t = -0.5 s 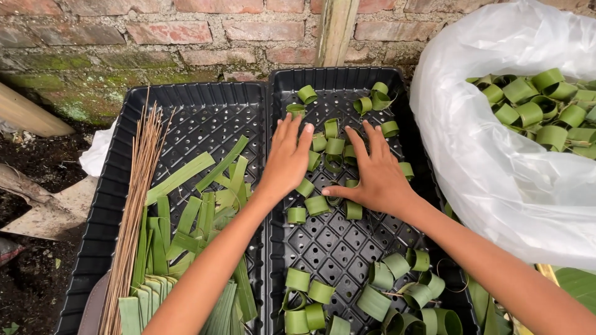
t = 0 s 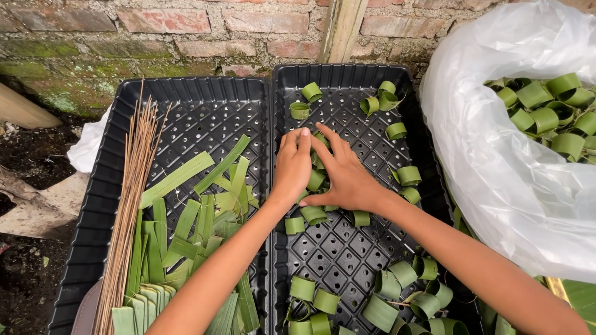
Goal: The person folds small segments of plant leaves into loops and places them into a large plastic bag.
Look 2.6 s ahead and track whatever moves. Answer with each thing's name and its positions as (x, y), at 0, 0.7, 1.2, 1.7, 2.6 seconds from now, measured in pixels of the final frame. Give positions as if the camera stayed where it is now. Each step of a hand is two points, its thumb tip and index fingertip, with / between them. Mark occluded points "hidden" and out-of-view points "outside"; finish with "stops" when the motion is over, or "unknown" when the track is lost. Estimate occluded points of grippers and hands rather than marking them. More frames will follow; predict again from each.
bunch of green leaf loops: (319, 160) (321, 163) (323, 161) (325, 152) outside
left hand: (304, 131)/(306, 129) (310, 136)/(305, 133) (313, 145)/(316, 140) (307, 136)/(316, 126) outside
right hand: (299, 204)/(305, 135) (311, 178)/(314, 156) (312, 173)/(315, 153) (312, 161)/(313, 143) outside

